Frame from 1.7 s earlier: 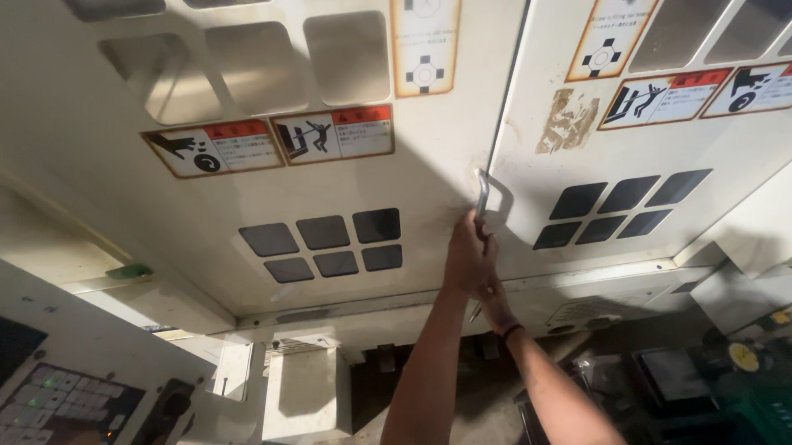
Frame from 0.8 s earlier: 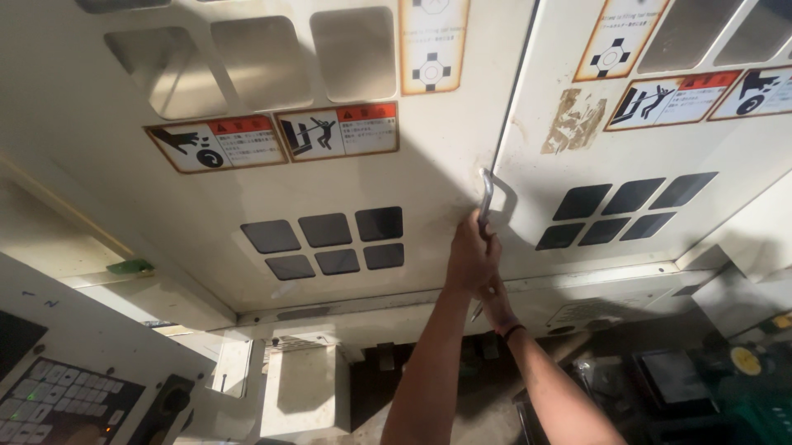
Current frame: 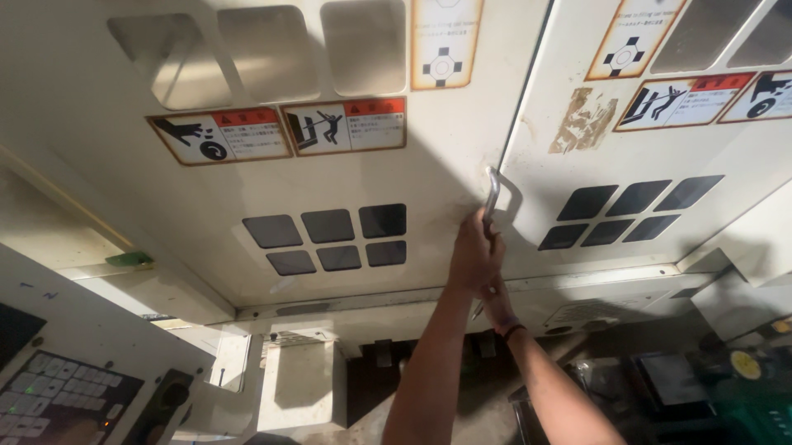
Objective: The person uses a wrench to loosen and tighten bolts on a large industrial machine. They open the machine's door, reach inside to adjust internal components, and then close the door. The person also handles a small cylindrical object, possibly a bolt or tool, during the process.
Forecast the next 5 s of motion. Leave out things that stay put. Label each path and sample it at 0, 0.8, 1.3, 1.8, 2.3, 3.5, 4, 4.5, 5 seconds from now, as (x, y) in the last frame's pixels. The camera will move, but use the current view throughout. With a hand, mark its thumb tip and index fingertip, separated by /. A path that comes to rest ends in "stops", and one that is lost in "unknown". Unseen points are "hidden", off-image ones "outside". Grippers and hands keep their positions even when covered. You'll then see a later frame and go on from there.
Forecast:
right hand: (477, 280)/(479, 262) (479, 281)/(482, 263) (473, 286)/(475, 270) (471, 284)/(470, 268) (475, 264)/(475, 242) (470, 277)/(463, 268) (472, 276)/(466, 269) (472, 273)/(466, 269) (476, 270)/(469, 261)

